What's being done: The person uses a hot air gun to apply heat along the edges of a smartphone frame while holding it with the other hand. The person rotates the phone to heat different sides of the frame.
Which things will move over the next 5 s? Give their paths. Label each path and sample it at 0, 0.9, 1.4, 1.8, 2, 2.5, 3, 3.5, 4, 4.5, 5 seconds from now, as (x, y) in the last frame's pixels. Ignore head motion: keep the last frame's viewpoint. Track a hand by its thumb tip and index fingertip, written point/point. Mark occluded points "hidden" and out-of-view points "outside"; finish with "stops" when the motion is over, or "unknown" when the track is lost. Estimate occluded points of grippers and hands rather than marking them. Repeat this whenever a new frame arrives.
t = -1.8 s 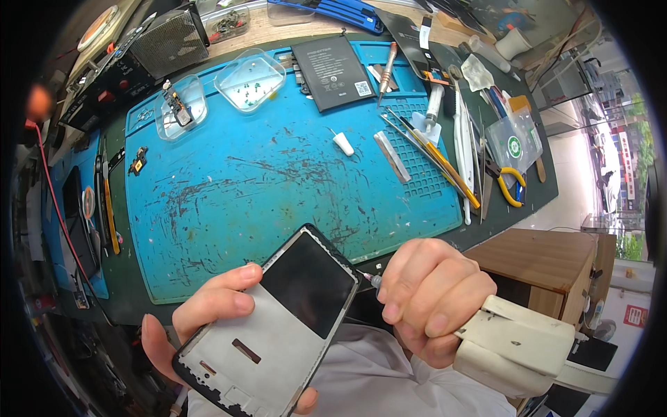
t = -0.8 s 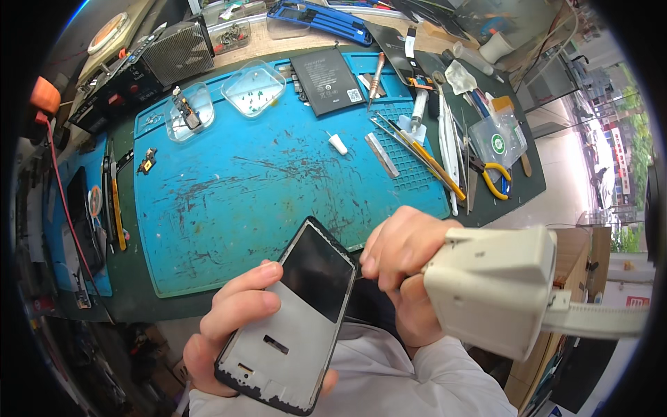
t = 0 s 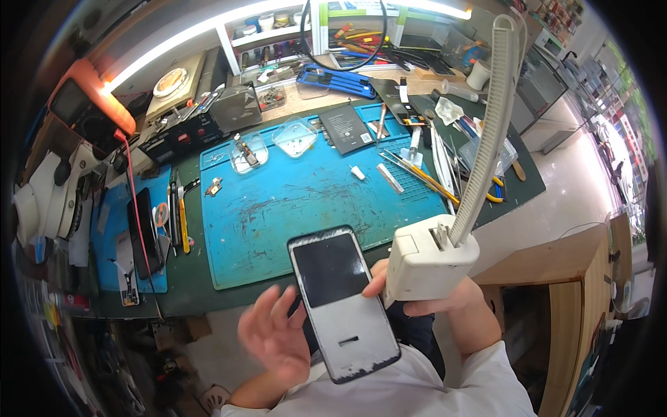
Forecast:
smartphone frame: (343, 302) (333, 320) (326, 314) (324, 312) (322, 310) (329, 319) (319, 306) (319, 305) (322, 306) (328, 310) (328, 306)
beige glue dispenser gun: (432, 255) (458, 255) (390, 253) (373, 247) (371, 248) (369, 246) (375, 249) (379, 249) (382, 260) (385, 265) (390, 264)
left hand: (292, 389)/(262, 285) (281, 316)/(357, 282) (269, 313)/(359, 284) (271, 315)/(357, 284) (262, 313)/(349, 280) (275, 335)/(353, 290) (259, 311)/(347, 277) (259, 314)/(345, 277) (294, 307)/(358, 280) (307, 311)/(348, 290) (300, 309)/(355, 281)
right hand: (404, 318)/(367, 288) (417, 286)/(416, 236) (346, 283)/(347, 258) (329, 277)/(334, 256) (326, 277)/(331, 256) (323, 272)/(329, 254) (326, 275)/(334, 258) (325, 274)/(335, 259) (326, 279)/(335, 267) (327, 281)/(336, 271) (331, 280)/(340, 268)

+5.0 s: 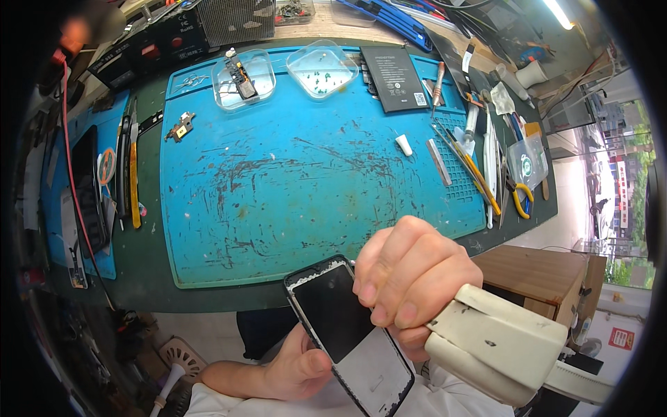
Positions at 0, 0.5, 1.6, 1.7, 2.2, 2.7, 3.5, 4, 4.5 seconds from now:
smartphone frame: (351, 339) (354, 338) (358, 335) (358, 334) (361, 333) stops
left hand: (323, 359)/(378, 293) (330, 360)/(378, 293) (342, 362)/(359, 294) (345, 359)/(359, 295) (367, 358)/(367, 293) (368, 356)/(365, 301) (360, 359)/(366, 300) (364, 359)/(368, 301) (363, 359)/(371, 294)
right hand: (396, 346)/(400, 317) (397, 344)/(407, 317) (403, 347)/(412, 320) (405, 347)/(413, 315) (431, 365)/(447, 325) (420, 360)/(430, 328) (421, 353)/(424, 324) stops

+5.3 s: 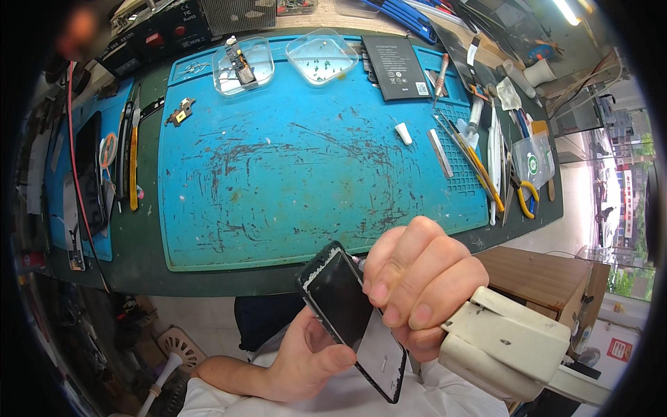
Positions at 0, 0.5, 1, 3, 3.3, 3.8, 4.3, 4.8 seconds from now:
left hand: (347, 352)/(358, 302) (344, 349)/(358, 299) (344, 352)/(357, 290) (330, 352)/(365, 277) stops
right hand: (411, 346)/(417, 319) (415, 347)/(416, 318) (408, 343)/(416, 314) (426, 356)/(431, 320) stops

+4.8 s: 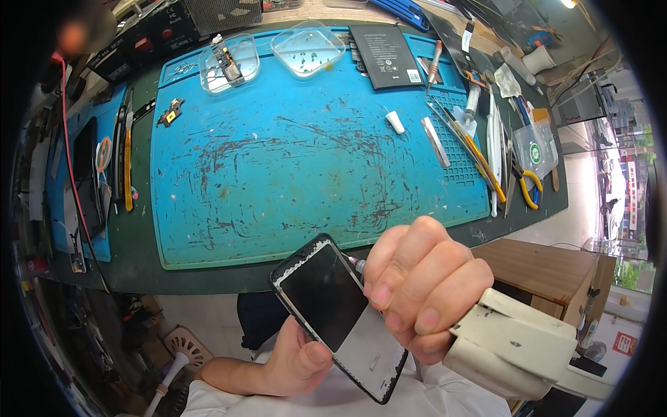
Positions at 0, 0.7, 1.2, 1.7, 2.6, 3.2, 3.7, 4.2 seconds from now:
smartphone frame: hidden (341, 318) (342, 318) (340, 318) (336, 319) (307, 325) (306, 304) (303, 304)
beige glue dispenser gun: (504, 343) (506, 348) (507, 350) (507, 352) (511, 335) (518, 349) (485, 354) (471, 360)
right hand: (414, 353)/(425, 323) (397, 347)/(422, 328) (401, 353)/(423, 329) (399, 351)/(428, 333) (433, 356)/(486, 298) (447, 360)/(504, 293) (413, 371)/(462, 292) (374, 374)/(392, 319)

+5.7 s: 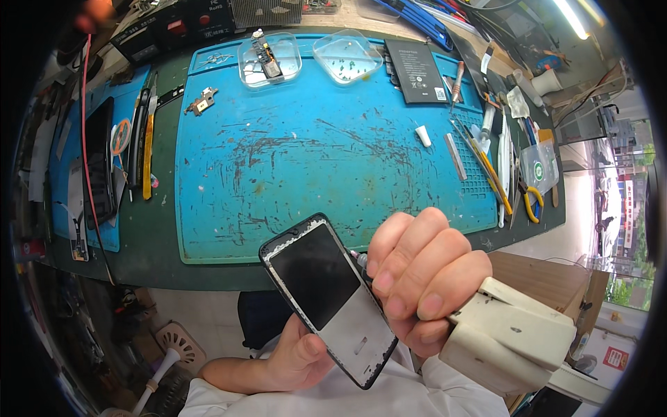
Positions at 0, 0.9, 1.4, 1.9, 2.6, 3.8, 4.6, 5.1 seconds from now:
right hand: (423, 351)/(426, 309) (407, 344)/(424, 314) (409, 344)/(426, 314) (417, 344)/(430, 316) unknown

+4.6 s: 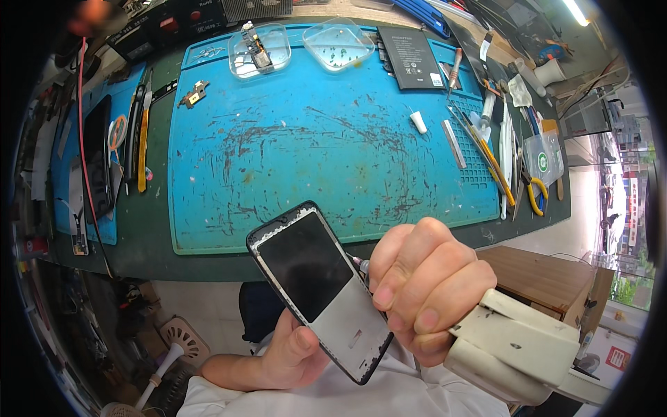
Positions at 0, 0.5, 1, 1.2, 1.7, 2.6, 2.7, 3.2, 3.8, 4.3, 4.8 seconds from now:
beige glue dispenser gun: (507, 345) (506, 345) (508, 347) (507, 349) (507, 352) (505, 342) (505, 354) (503, 361) stops
right hand: (406, 347)/(424, 323) (405, 349)/(423, 325) (408, 350)/(425, 327) (409, 353)/(424, 330) (408, 356)/(426, 333) (402, 341)/(428, 325) (413, 348)/(441, 331) (437, 371)/(451, 340) (416, 358)/(439, 341) stops

